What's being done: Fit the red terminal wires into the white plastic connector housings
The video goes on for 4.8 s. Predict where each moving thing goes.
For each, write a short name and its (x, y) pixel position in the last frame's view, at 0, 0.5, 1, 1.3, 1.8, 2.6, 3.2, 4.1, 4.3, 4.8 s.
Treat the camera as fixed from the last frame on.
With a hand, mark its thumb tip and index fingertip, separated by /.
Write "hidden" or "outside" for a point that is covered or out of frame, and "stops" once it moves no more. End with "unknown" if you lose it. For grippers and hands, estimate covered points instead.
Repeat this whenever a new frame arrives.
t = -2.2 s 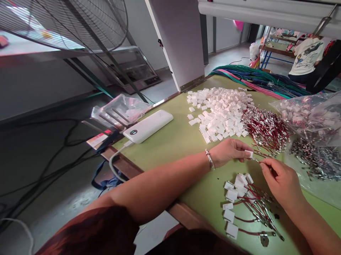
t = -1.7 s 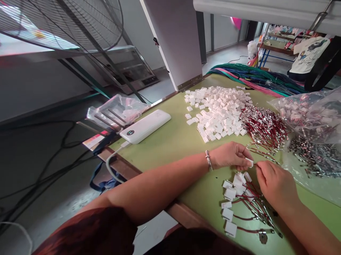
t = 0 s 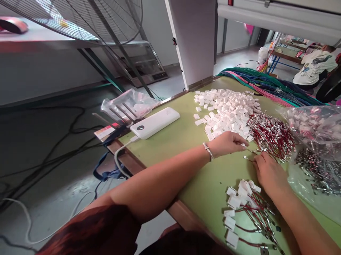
white connector housing: (244, 146) (249, 153) (254, 154) (256, 158) (258, 166) (249, 177) stops
red terminal wire: (253, 161) (259, 164) (264, 162) (262, 167) (261, 167) (262, 188) stops
red terminal wire: hidden hidden hidden hidden hidden (265, 163) (262, 162) (261, 170) (262, 172) (258, 170)
left hand: (181, 150)/(184, 148) (186, 154)/(190, 152) (187, 159)/(190, 151) (188, 160)/(190, 158) (195, 169)/(197, 167) (170, 140)/(167, 135) (176, 148)/(178, 148) (189, 158)/(191, 156) (188, 162)/(193, 162) (192, 167)/(194, 163)
right hand: (193, 162)/(191, 164) (197, 167)/(194, 168) (202, 166)/(197, 166) (200, 169)/(196, 171) (196, 169)/(198, 178) (204, 163)/(204, 166) (203, 165)/(202, 167) (198, 168)/(198, 176) (196, 168)/(198, 176) (193, 171)/(195, 179)

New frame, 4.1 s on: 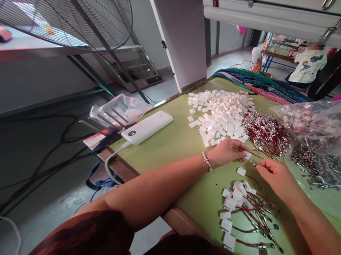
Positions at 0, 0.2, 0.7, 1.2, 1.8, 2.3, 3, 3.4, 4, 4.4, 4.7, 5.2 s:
white connector housing: (248, 155) (250, 161) (247, 162) (256, 193) stops
white connector housing: hidden hidden hidden hidden (238, 150) (243, 148) (246, 157) (249, 163) (252, 161) (251, 165) (252, 160) (251, 159)
red terminal wire: hidden hidden hidden (251, 154) (254, 158) (257, 161) (254, 164) (253, 170) (258, 168) (255, 170) (257, 165) (256, 164)
left hand: (185, 156)/(187, 155) (184, 161)/(189, 160) (188, 165)/(191, 162) (172, 144)/(174, 144) (180, 153)/(174, 147) (178, 150)/(181, 150) (183, 158)/(184, 157) (185, 162)/(182, 161) (188, 159)/(184, 159) (187, 164)/(184, 163) (188, 158)/(184, 159) (185, 159)/(184, 159)
right hand: (194, 166)/(195, 174) (192, 167)/(195, 175) (189, 170)/(192, 178) (195, 158)/(194, 160) (196, 162)/(195, 166) (195, 164)/(195, 169) (194, 167)/(191, 170) (189, 169)/(188, 176) (192, 167)/(189, 172) (189, 169)/(187, 174) (191, 166)/(188, 169) (191, 167)/(189, 171)

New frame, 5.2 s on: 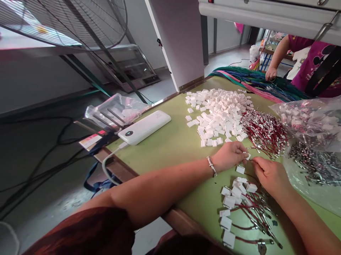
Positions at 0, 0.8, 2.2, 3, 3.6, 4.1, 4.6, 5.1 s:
white connector housing: (247, 156) (244, 164) (240, 176) stops
red terminal wire: (252, 160) (256, 175) (254, 186) (254, 186) hidden hidden hidden hidden
red terminal wire: hidden hidden (256, 157) (250, 154) (257, 177) (247, 163) (243, 161) (249, 165)
left hand: (183, 157)/(182, 157) (184, 164)/(182, 165) (176, 147)/(180, 146) (189, 155)/(190, 153) (186, 154)/(185, 157) (185, 157)/(187, 158) (185, 162)/(189, 164) (184, 160)/(186, 163)
right hand: (189, 165)/(187, 169) (195, 161)/(195, 167) (196, 159)/(192, 158) (190, 155)/(188, 157) (237, 171)/(237, 173) (235, 170)/(235, 173) (194, 165)/(192, 167) (194, 165)/(192, 170)

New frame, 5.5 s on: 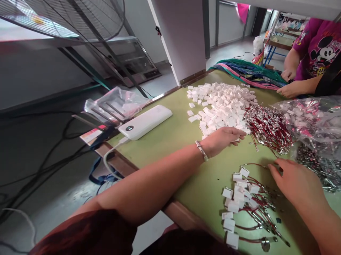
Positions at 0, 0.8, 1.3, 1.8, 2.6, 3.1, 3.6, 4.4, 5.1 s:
red terminal wire: (258, 164) (265, 162) (265, 170) (267, 171) hidden hidden hidden hidden hidden
white connector housing: hidden (260, 156) (263, 165) (269, 169) (266, 182) (266, 182) (266, 182) hidden hidden
red terminal wire: hidden hidden hidden hidden (268, 142) (266, 152) (278, 150) (282, 160) (286, 167)
small metal clip: hidden hidden hidden hidden hidden hidden hidden (321, 171) (291, 167)
bunch of wired white connectors: (245, 210) (245, 210) (245, 210) (245, 210) (245, 210) (245, 210) (245, 210) outside (267, 236)
left hand: (176, 138)/(183, 138) (187, 157)/(192, 151) (189, 161)/(194, 162) (191, 160)/(196, 158) (171, 125)/(173, 129) (185, 146)/(181, 155) (185, 142)/(187, 150) (208, 214)/(200, 219) (204, 161)/(199, 170)
right hand: (207, 166)/(209, 169) (199, 163)/(198, 166) (194, 168)/(197, 178) (193, 168)/(195, 177) (202, 150)/(202, 153) (196, 160)/(199, 166) (230, 159)/(232, 167) (228, 162)/(226, 162) (212, 163)/(206, 164)

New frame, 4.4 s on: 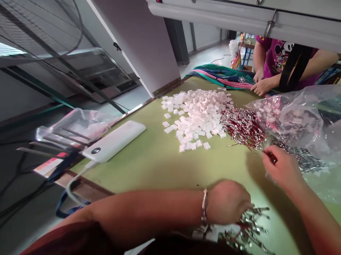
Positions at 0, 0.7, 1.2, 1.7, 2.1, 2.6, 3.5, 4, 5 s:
red terminal wire: (231, 147) (237, 152) (239, 161) (230, 165) stops
small metal clip: (263, 151) (242, 152) (242, 162) (241, 168) (241, 168) (241, 168) hidden hidden hidden
red terminal wire: hidden hidden hidden hidden (239, 155) (216, 148) (238, 155) (240, 164) (226, 175)
bunch of wired white connectors: (232, 230) (221, 216) stops
left hand: (186, 206)/(181, 213) (180, 158)/(178, 167) (178, 165)/(176, 167) (166, 147)/(166, 151) (173, 155)/(174, 157) (165, 136)/(170, 139) (175, 160)/(175, 165) (175, 164)/(174, 168) (172, 163)/(183, 157)
right hand: (201, 155)/(200, 155) (186, 159)/(183, 161) (184, 167)/(181, 171) (215, 153)/(215, 157) (210, 156)/(208, 158) (209, 148)/(207, 151) (180, 158)/(182, 165) (177, 163)/(182, 171) (182, 159)/(180, 167)

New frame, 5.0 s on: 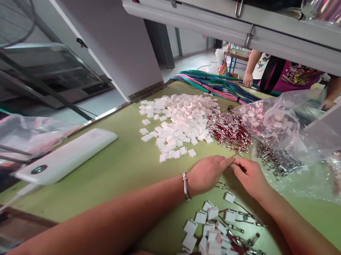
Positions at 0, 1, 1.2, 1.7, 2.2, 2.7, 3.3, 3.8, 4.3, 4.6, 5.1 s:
red terminal wire: (233, 161) (223, 152) (223, 152) (219, 158) (221, 169) (220, 174) (218, 169) (217, 154) (219, 156) (217, 156) (219, 164)
left hand: (159, 169)/(170, 161) (162, 163)/(160, 172) (163, 164)/(161, 173) (164, 166)/(161, 173) (154, 176)/(155, 179) (157, 179)/(155, 181) (157, 175)/(156, 178) (161, 164)/(160, 169) (165, 167)/(164, 175) (165, 166)/(164, 175) (159, 176)/(158, 177)
right hand: (169, 164)/(168, 172) (172, 162)/(170, 166) (172, 163)/(169, 161) (170, 167)/(167, 170) (168, 180)/(173, 186) (165, 182)/(175, 187) (167, 180)/(176, 187) (173, 167)/(170, 166) (174, 164)/(176, 166) (169, 165)/(169, 168) (167, 172)/(169, 177)

